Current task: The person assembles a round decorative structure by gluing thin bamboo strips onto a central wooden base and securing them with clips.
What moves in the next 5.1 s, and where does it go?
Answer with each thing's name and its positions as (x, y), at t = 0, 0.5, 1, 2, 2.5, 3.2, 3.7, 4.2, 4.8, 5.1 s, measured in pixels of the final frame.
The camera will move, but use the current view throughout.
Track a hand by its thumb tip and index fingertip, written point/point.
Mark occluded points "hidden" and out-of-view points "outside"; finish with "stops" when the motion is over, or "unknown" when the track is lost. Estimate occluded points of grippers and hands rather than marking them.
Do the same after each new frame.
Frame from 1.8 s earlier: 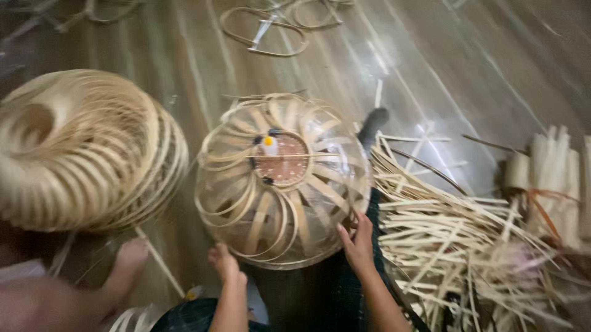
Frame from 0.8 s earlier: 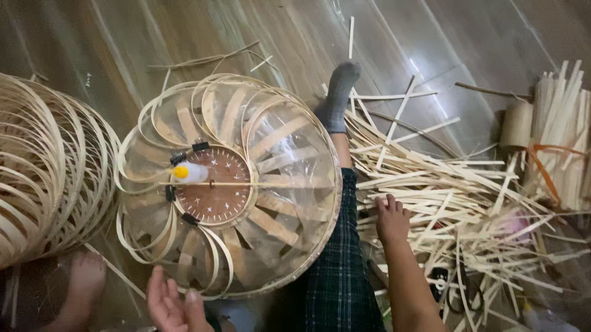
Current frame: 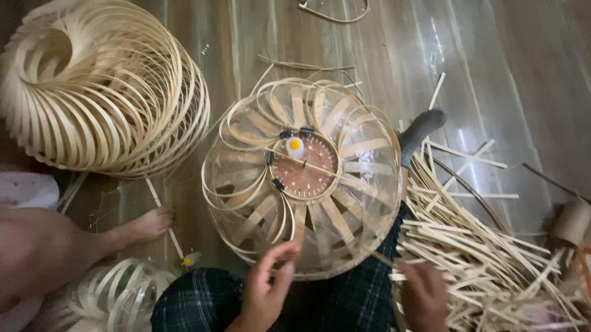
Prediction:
round bamboo lampshade frame: (303, 180) (303, 180) (303, 180) (309, 178) (316, 183) (321, 187) (322, 186) (318, 186) (310, 190) (313, 187)
pair of thin bamboo strips: (392, 265) (342, 300) (327, 269) (364, 243) (338, 250) (341, 254) (344, 246) (356, 268) (335, 249) (332, 234)
left hand: (291, 264)/(293, 242) (316, 264)/(315, 260) (314, 256)/(320, 254) (276, 222)/(259, 195) (304, 244)/(301, 224) (327, 247)/(327, 222) (329, 245)/(330, 222) (326, 242)/(327, 223) (317, 247)/(318, 225) (320, 246)/(322, 225)
right hand: (407, 279)/(402, 263) (346, 273)/(339, 259) (326, 275)/(328, 251) (369, 246)/(367, 244) (345, 253)/(342, 237) (347, 253)/(343, 235) (352, 257)/(350, 241) (366, 249)/(359, 233) (337, 241)/(335, 225) (339, 240)/(335, 222)

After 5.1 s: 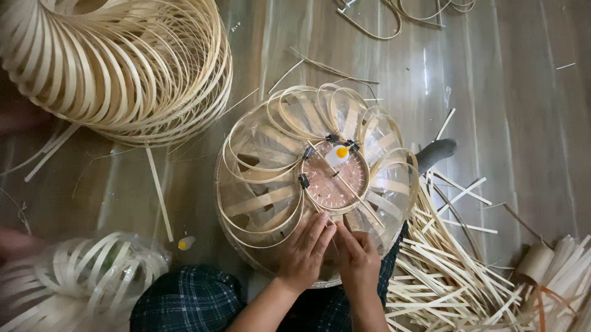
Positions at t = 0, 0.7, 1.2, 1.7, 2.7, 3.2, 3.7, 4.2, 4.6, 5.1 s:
round bamboo lampshade frame: (318, 185) (320, 185) (322, 178) (322, 180) (323, 176) (328, 172) (312, 180) (326, 176) stops
glue bottle with yellow cap: (338, 156) (338, 156) (347, 160) (347, 236) (331, 243) (336, 246) (343, 245) (346, 248) (382, 204) (355, 159)
pair of thin bamboo strips: (336, 235) (349, 275) (352, 276) (380, 286) (380, 284) (383, 281) (386, 286) (385, 297) (355, 272) (352, 257)
left hand: (324, 244)/(332, 224) (325, 243)/(335, 225) (323, 238)/(335, 222) (335, 242)/(334, 223) (335, 241)/(330, 213) (331, 236)/(324, 209) (332, 240)/(330, 215) (335, 238)/(331, 214) (330, 235)/(340, 221) (334, 240)/(340, 225)
right hand: (338, 242)/(340, 224) (355, 225)/(365, 206) (343, 161)/(359, 145) (338, 236)/(350, 218) (320, 237)/(338, 220) (323, 238)/(341, 223) (329, 238)/(348, 224) (332, 242)/(352, 227) (367, 207)/(383, 191) (343, 162)/(363, 147)

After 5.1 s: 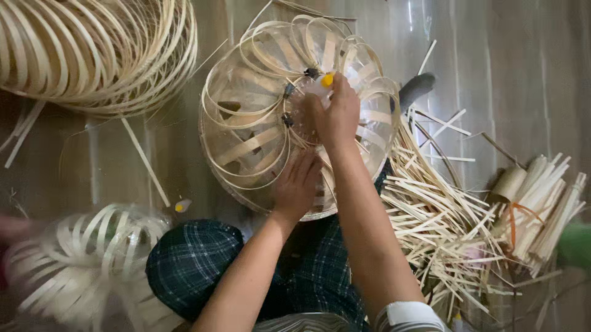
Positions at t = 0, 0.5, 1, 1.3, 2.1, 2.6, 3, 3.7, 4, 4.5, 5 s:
black binder clip: (326, 72) (326, 72) (334, 78) (351, 66) (292, 136) (315, 114) stops
pair of thin bamboo strips: (332, 189) (343, 215) (339, 210) (330, 209) (325, 211) (320, 198) (332, 184) (302, 182) (312, 172) (315, 157) (318, 155)
left hand: (314, 177)/(317, 161) (315, 180)/(319, 163) (310, 179)/(318, 163) (309, 179)/(314, 164) (310, 184)/(312, 165) (305, 180)/(312, 162) (312, 171)/(320, 158) (211, 184)/(200, 179) (229, 181)/(220, 179) (243, 188)/(237, 183) (244, 185)/(228, 174)
right hand: (312, 97)/(329, 78) (334, 99)/(353, 73) (334, 87)/(340, 72) (356, 75)/(361, 70) (291, 141)/(299, 135) (329, 185)/(341, 166) (323, 254)/(331, 227) (268, 225)/(265, 217) (263, 204)/(266, 203) (265, 197)/(269, 200) (267, 196)/(268, 198)

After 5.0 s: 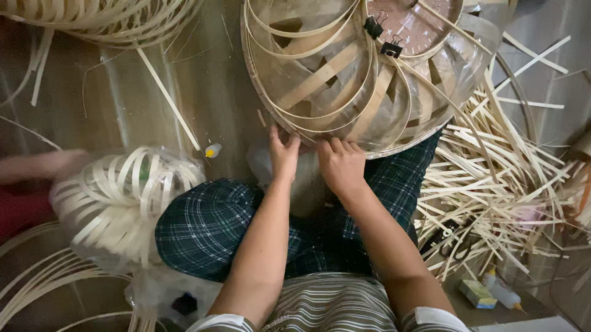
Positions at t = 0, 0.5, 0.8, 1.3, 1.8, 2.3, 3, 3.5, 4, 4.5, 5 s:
round bamboo lampshade frame: (374, 39) (374, 42) (358, 53) (346, 45) (371, 50) (370, 42) (372, 44) (386, 44) stops
wooden-handled knife: hidden hidden (441, 233) (413, 211) (491, 237) (386, 189) (379, 183) (349, 162) (328, 156) (323, 152) (310, 144)
pair of thin bamboo strips: (409, 111) (416, 113) (457, 88) (457, 88) (457, 88) (457, 88) (457, 88) (457, 88) (447, 102) (425, 112) (417, 107)
left hand: (296, 132)/(279, 119) (291, 137)/(283, 123) (295, 135)/(275, 126) (300, 136)/(281, 127) (304, 132)/(298, 129) (306, 134)/(298, 126) (308, 134)/(301, 127) (318, 150)/(292, 126) (341, 144)/(351, 133) (337, 132)/(344, 119) (321, 121)/(324, 106)
right hand: (323, 148)/(324, 151) (322, 154)/(323, 153) (341, 195)/(341, 184) (412, 213)/(416, 207) (463, 223)/(465, 221) (364, 189)/(369, 176) (357, 179)/(362, 166) (329, 161)/(333, 142) (450, 176)/(452, 176) (345, 155)/(348, 154) (340, 151)/(343, 151)

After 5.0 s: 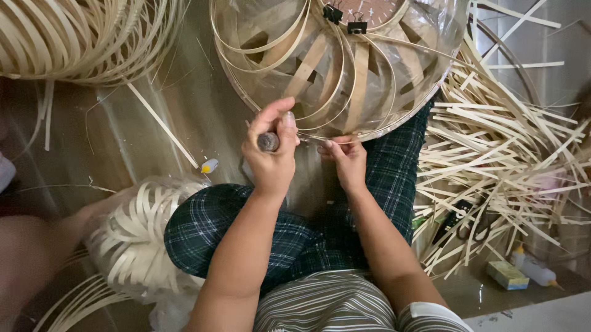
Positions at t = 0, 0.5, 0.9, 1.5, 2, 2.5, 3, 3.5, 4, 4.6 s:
round bamboo lampshade frame: (339, 32) (339, 32) (339, 32) (339, 32) (339, 32) (339, 32) (339, 32) (339, 32) (325, 21) (313, 20)
wooden-handled knife: (269, 141) (286, 165) (297, 177) (297, 162) (278, 155) (281, 152) (332, 182) (469, 143) (418, 82) (372, 126)
pair of thin bamboo strips: (394, 85) (381, 91) (375, 87) (401, 72) (395, 90) (392, 89) (304, 84) stops
left hand: (290, 117)/(291, 102) (325, 152)/(326, 141) (319, 167)/(325, 163) (323, 152)/(328, 144) (299, 135)/(295, 118) (302, 132)/(298, 117) (364, 176)/(369, 161) (303, 119)/(286, 90) (305, 120)/(272, 83) (279, 97)/(247, 64)
right hand: (331, 142)/(334, 142) (323, 146)/(327, 140) (408, 119)/(413, 114) (436, 103)/(449, 93) (355, 137)/(363, 136) (351, 137)/(358, 137) (350, 147)/(360, 138) (449, 136)/(448, 132) (395, 95)/(407, 82) (364, 147)/(366, 125)

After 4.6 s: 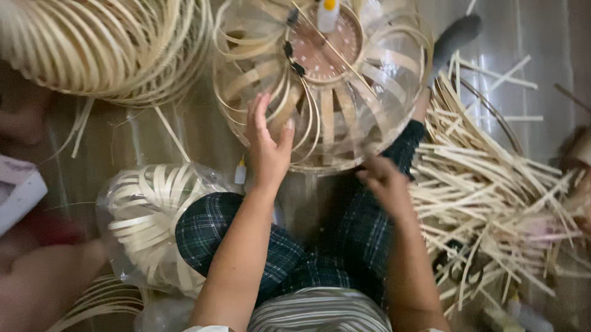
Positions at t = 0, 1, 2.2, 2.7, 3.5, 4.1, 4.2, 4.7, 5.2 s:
round bamboo lampshade frame: (321, 68) (361, 68) (319, 73) (319, 73) (314, 71) (318, 73) (318, 73) (318, 73) (309, 81)
pair of thin bamboo strips: hidden (409, 193) (345, 163) (348, 169) (397, 128) (364, 211) (371, 203) (376, 179) (365, 161)
left hand: (290, 127)/(266, 99) (329, 150)/(322, 111) (344, 166)/(338, 156) (323, 142)/(321, 137) (312, 142)/(288, 105) (338, 155)/(344, 145) (336, 151)/(340, 142) (325, 139)/(314, 118) (332, 132)/(332, 109)
right hand: (364, 177)/(366, 158) (413, 192)/(417, 196) (342, 172)/(347, 163) (345, 168)/(340, 171) (389, 131)/(388, 129) (349, 180)/(336, 178) (354, 182)/(344, 177) (368, 174)/(367, 165) (361, 157)/(363, 149)

